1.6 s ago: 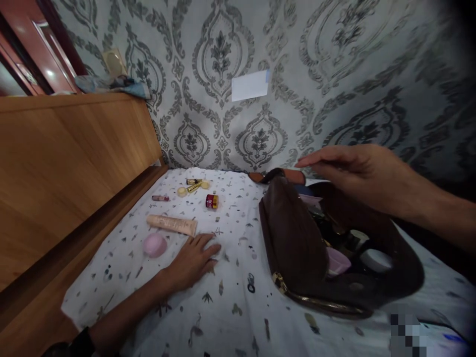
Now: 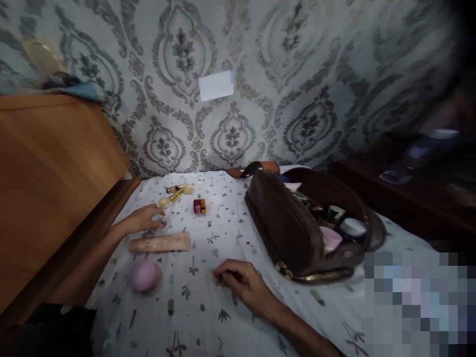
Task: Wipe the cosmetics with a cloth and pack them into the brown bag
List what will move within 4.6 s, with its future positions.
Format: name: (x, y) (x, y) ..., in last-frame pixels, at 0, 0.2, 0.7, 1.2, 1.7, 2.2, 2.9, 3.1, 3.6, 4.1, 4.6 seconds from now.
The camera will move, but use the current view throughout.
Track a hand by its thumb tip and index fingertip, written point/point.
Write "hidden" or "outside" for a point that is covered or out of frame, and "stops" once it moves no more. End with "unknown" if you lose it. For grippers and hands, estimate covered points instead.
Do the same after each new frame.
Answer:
small red jar with gold lid: (199, 206) (199, 206) (208, 210) (228, 256) (224, 268) (224, 269) (224, 273) (223, 276) (225, 275) (223, 276) (218, 276)
white wiping cloth: hidden hidden hidden (214, 286) (214, 283) (211, 277) (217, 289) (222, 294) (210, 279) (214, 292) (216, 295)
left hand: (160, 223)/(163, 217) (188, 208)/(187, 200) (216, 216)/(210, 210) (227, 263)/(218, 236) (209, 293)/(218, 278) (214, 262)/(213, 273) (223, 287)/(216, 256) (221, 281)/(216, 265) (211, 261)/(209, 274) (215, 276)/(210, 276) (229, 297)/(216, 260)
right hand: (220, 275)/(211, 277) (222, 279)/(208, 278) (221, 270)/(216, 251) (219, 270)/(225, 236) (220, 281)/(218, 257) (219, 284)/(218, 262) (228, 284)/(214, 264) (228, 284)/(213, 266) (219, 287)/(217, 264) (216, 301)/(211, 263) (222, 287)/(218, 271)

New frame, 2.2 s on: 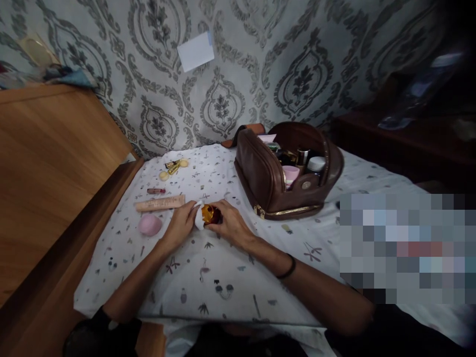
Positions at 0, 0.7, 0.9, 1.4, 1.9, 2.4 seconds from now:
white wiping cloth: (199, 217) (204, 226) (207, 229) (197, 218) (199, 225) (202, 228)
left hand: (200, 206)/(201, 215) (209, 224)/(203, 204) (207, 219)/(204, 210) (196, 204)/(198, 216) (199, 213)/(197, 216) (211, 228)/(202, 205)
right hand: (208, 225)/(206, 209) (214, 224)/(201, 209) (214, 223)/(200, 209) (205, 225)/(204, 208) (200, 230)/(199, 208) (200, 214)/(203, 211)

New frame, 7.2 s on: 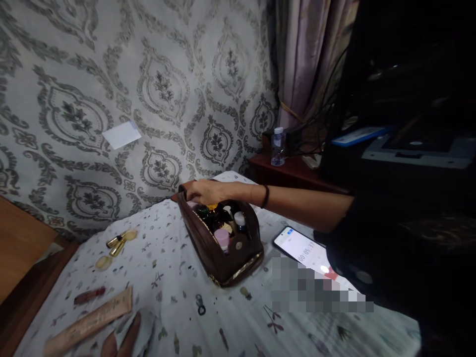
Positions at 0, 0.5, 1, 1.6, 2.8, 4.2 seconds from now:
pink egg-shaped container: hidden hidden outside outside (146, 323) (156, 327)
white wiping cloth: hidden hidden (136, 331) (123, 334) (115, 337) (130, 336)
right hand: (197, 198)/(192, 205) (217, 208)/(213, 205) unknown

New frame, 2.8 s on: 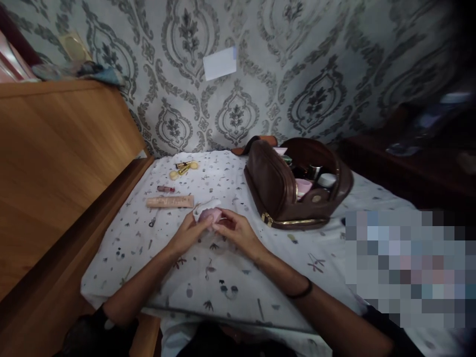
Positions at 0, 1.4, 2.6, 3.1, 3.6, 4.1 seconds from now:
pink egg-shaped container: (210, 217) (214, 223) (211, 231) (213, 226) (218, 221) (222, 220)
white wiping cloth: (203, 208) (207, 215) (202, 216) (205, 213) (205, 223) (211, 227)
left hand: (215, 215)/(216, 213) (210, 205)/(211, 214) (209, 207)/(205, 211) (205, 204)/(206, 211) (209, 206)/(215, 214) (221, 225)/(218, 202)
right hand: (211, 226)/(208, 211) (214, 233)/(216, 205) (206, 240)/(210, 220) (212, 231)/(216, 208) (212, 231)/(220, 204) (217, 226)/(222, 212)

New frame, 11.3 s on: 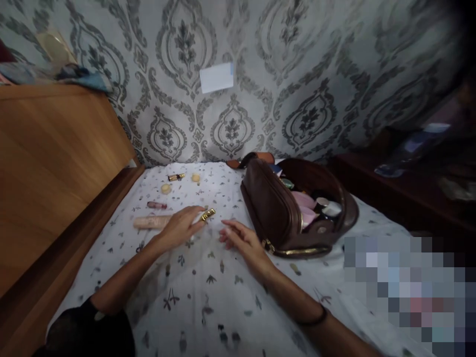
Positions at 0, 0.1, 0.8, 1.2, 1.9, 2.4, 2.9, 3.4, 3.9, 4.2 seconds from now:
gold lipstick tube: (207, 215) (217, 232) (223, 245) (221, 241) (224, 244) (224, 244) (225, 247) (216, 262) (213, 243) (215, 248)
white wiping cloth: hidden hidden (216, 248) (205, 243) (207, 251) (208, 251) (199, 241) (202, 250) (199, 254) (197, 255)
left hand: (202, 219)/(204, 211) (212, 237)/(215, 228) (223, 257)/(226, 243) (219, 252)/(210, 247) (223, 265)/(213, 258) (224, 261)/(210, 255) (208, 237)/(207, 236) (212, 239)/(207, 247) (207, 237)/(212, 233) (208, 238)/(205, 243)
right hand: (224, 228)/(219, 224) (223, 231)/(220, 228) (220, 247)/(224, 247) (226, 242)/(227, 239) (219, 255)/(219, 245) (218, 253)/(218, 243) (224, 241)/(222, 244) (209, 273)/(209, 258) (215, 254)/(216, 252) (215, 260)/(220, 253)

